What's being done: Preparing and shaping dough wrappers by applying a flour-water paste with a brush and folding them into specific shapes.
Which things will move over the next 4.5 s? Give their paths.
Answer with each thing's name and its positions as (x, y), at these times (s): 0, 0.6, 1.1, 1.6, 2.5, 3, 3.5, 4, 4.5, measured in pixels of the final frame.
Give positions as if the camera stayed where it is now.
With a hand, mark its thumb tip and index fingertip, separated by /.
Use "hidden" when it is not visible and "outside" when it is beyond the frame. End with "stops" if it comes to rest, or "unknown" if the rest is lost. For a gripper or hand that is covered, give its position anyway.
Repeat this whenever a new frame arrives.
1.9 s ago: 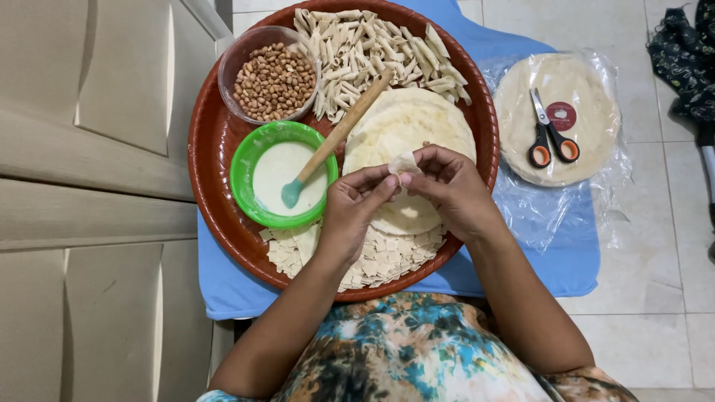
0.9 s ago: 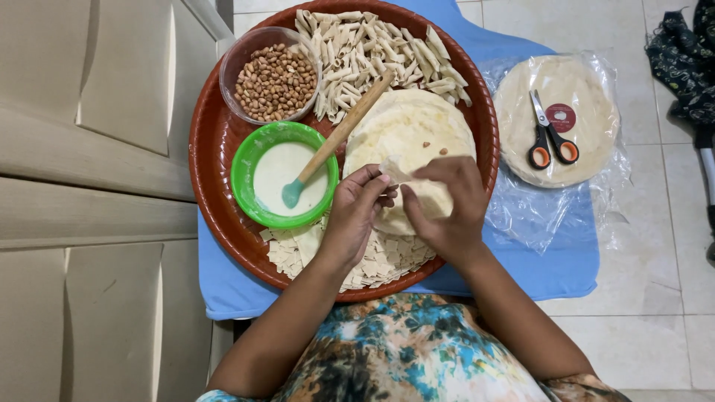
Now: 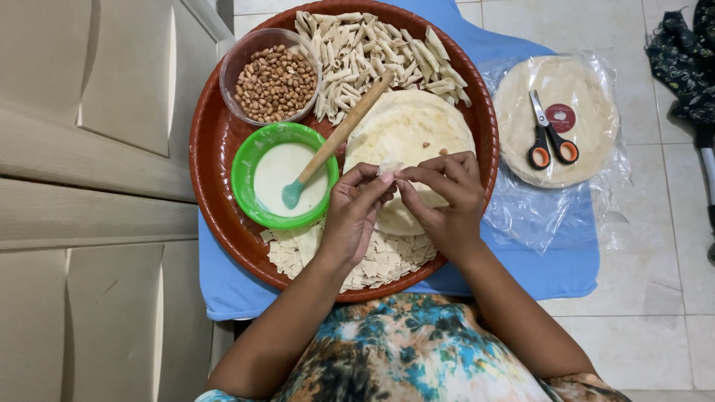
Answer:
small dough wrapper piece: (391, 170) (393, 169) (386, 171) (386, 169) (396, 170) (398, 173) (401, 177) stops
left hand: (387, 177)/(386, 173) (397, 180)/(393, 170) (386, 176)/(387, 170) (389, 177)/(390, 168) (393, 179)/(389, 171) (394, 181)/(395, 174) (397, 185)/(397, 177) (400, 188)/(402, 179) (395, 184)/(397, 180)
right hand: (401, 175)/(398, 172) (401, 176)/(405, 172) (403, 176)/(392, 176) (400, 169)/(397, 175) (399, 175)/(398, 161) (401, 182)/(399, 170) (405, 184)/(405, 174) (412, 179)/(417, 157) (413, 173)/(421, 148)

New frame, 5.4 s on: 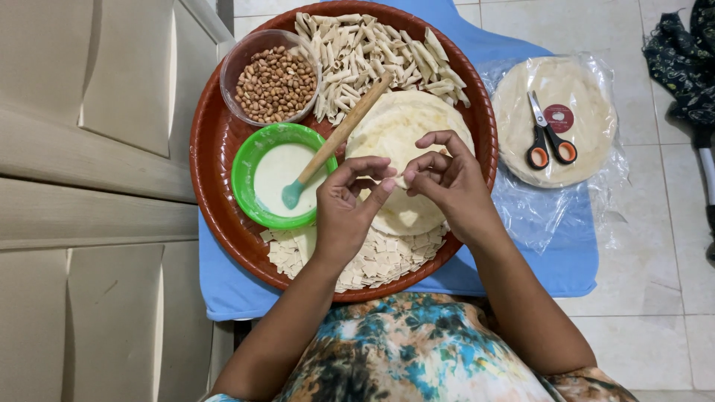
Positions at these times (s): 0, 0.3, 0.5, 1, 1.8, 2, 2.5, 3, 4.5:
small dough wrapper piece: (400, 180) (425, 163) (459, 100) (443, 86) hidden hidden hidden hidden hidden
small dough wrapper piece: hidden hidden hidden hidden (391, 170) (399, 189) (389, 170) (399, 167) (389, 186)
left hand: (398, 181)/(388, 163) (385, 181)/(390, 170) (390, 187)/(394, 179) (400, 193)/(389, 201) (379, 183)/(369, 157) (393, 193)/(390, 194) (397, 197)/(381, 192) (387, 180)/(374, 151) (393, 192)/(400, 170)
right hand: (410, 176)/(422, 145) (430, 157)/(443, 124) (469, 95)/(499, 56) (451, 68)/(460, 37) (399, 167)/(397, 161) (410, 184)/(405, 182) (399, 164)/(395, 152) (416, 153)/(411, 153) (464, 135)/(454, 123)

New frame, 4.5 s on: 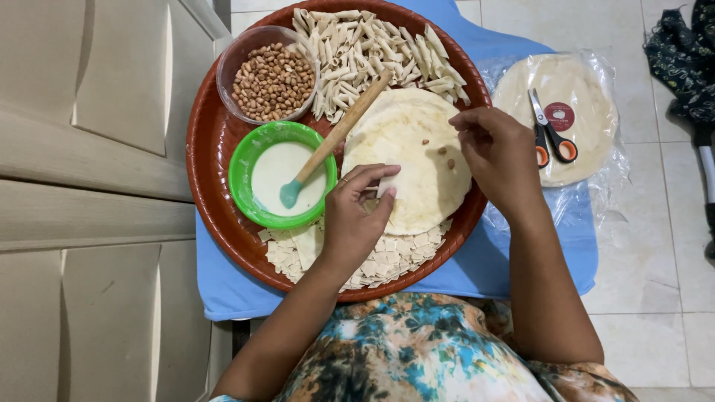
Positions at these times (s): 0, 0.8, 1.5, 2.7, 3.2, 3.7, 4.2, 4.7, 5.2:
black and orange scissors: (545, 132) (545, 132) (545, 132) (545, 132) (545, 132) (545, 132) (545, 132) (551, 143) (427, 211)
peanut: (441, 151) (448, 135) (415, 164) (423, 165) stops
peanut: (450, 163) (450, 163) hidden (452, 163) (404, 177) (400, 180) (403, 180) (397, 178) (395, 177)
left hand: (391, 191)/(398, 169) (384, 192)/(397, 169) (390, 189)/(392, 169) (394, 195)/(399, 188) (398, 189)/(399, 180) (399, 187)/(397, 177) (399, 192)/(398, 176) (394, 190)/(393, 174) (390, 183)/(390, 173)
right hand: (463, 135)/(453, 122) (449, 142)/(450, 134) (418, 170)/(414, 162) (450, 169)/(446, 149) (406, 177)/(410, 158) (451, 163)/(455, 145) (538, 161)/(562, 137) (559, 170)/(572, 149) (417, 249)/(422, 217)

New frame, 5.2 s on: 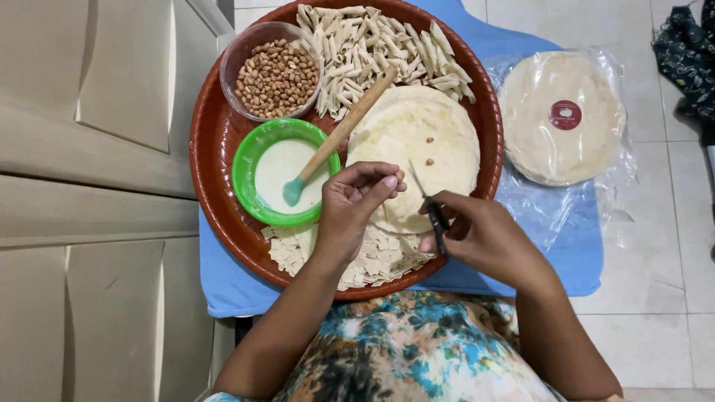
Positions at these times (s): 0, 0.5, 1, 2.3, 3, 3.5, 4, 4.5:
black and orange scissors: (431, 209) (414, 213) (482, 180) (439, 202) (426, 196) (427, 195) (430, 197) (434, 201)
peanut: (429, 162) (429, 162) (429, 162) (417, 156) (410, 158) (413, 161) stops
peanut: (400, 174) (397, 176) (435, 154) stops
left hand: (395, 180)/(394, 171) (395, 180)/(390, 172) (394, 183)/(401, 169) (414, 158)/(411, 148) (413, 165)/(407, 152) (415, 167)/(409, 159) (414, 168)/(405, 163) (417, 170)/(409, 164)
right hand: (421, 246)/(426, 215) (400, 247)/(408, 213) (455, 206)/(463, 180) (418, 229)/(423, 203) (417, 229)/(424, 200) (415, 231)/(427, 198) (417, 235)/(433, 213) (419, 235)/(441, 223)

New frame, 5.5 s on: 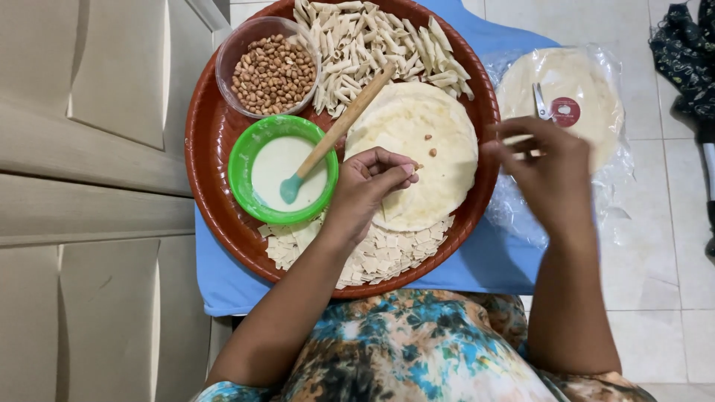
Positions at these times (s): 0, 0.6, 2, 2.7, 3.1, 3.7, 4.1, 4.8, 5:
wooden-handled teal pastry brush: (338, 130) (338, 130) (338, 130) (338, 130) (338, 130) (337, 132) (366, 115) (368, 113) (372, 112)
small dough wrapper piece: hidden hidden (404, 166) (400, 155) (384, 155) (234, 185) (250, 175) (258, 179) (257, 178)
peanut: (417, 166) hidden hidden hidden hidden (445, 148) stops
left hand: (407, 173)/(408, 164) (398, 159)/(392, 154) (389, 159)/(388, 157) (394, 162)/(391, 129) (387, 156)/(370, 126) (234, 187)/(219, 152) (248, 177)/(240, 138) (257, 185)/(254, 149) (255, 185)/(252, 146)
right hand: (490, 153)/(493, 130) (452, 143)/(444, 137) (421, 162)/(427, 154) (410, 163)/(424, 136) (404, 152)/(417, 124) (343, 119)/(346, 101) (383, 107)/(384, 87) stops

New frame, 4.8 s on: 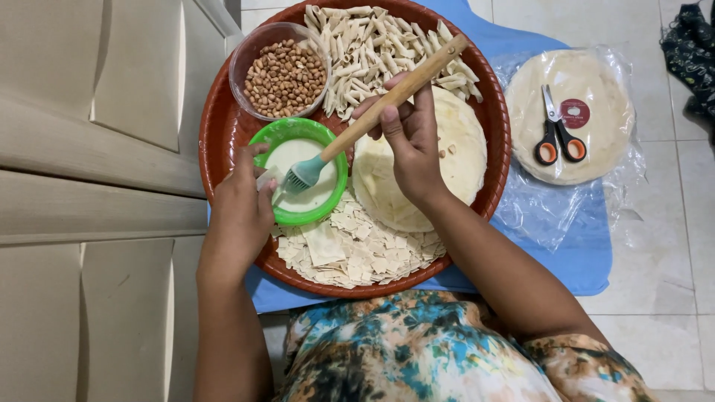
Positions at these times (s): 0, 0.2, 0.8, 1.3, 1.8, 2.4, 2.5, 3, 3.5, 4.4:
wooden-handled teal pastry brush: (374, 114) (379, 113) (381, 114) (376, 112) (365, 117) (367, 115) (366, 115) (345, 125) stops
small dough wrapper piece: (268, 180) (267, 179) (268, 182) (268, 180) (272, 177) (264, 169) (260, 160) (279, 160) (418, 138) (408, 150)
left hand: (267, 186)/(264, 150) (265, 185)/(262, 148) (263, 187)/(262, 147) (264, 187)/(264, 149) (270, 185)/(270, 147) (264, 177)/(266, 140) (259, 166)/(261, 130) (291, 164)/(272, 127) (415, 148)/(389, 127) (401, 156)/(377, 139)
right hand: (386, 109)/(390, 86) (389, 107)/(393, 87) (393, 105)/(395, 84) (383, 107)/(383, 83) (375, 112)/(375, 88) (371, 110)/(375, 89) (370, 110)/(374, 90) (362, 116)/(389, 79) (430, 143)/(453, 129) (408, 168)/(409, 148)

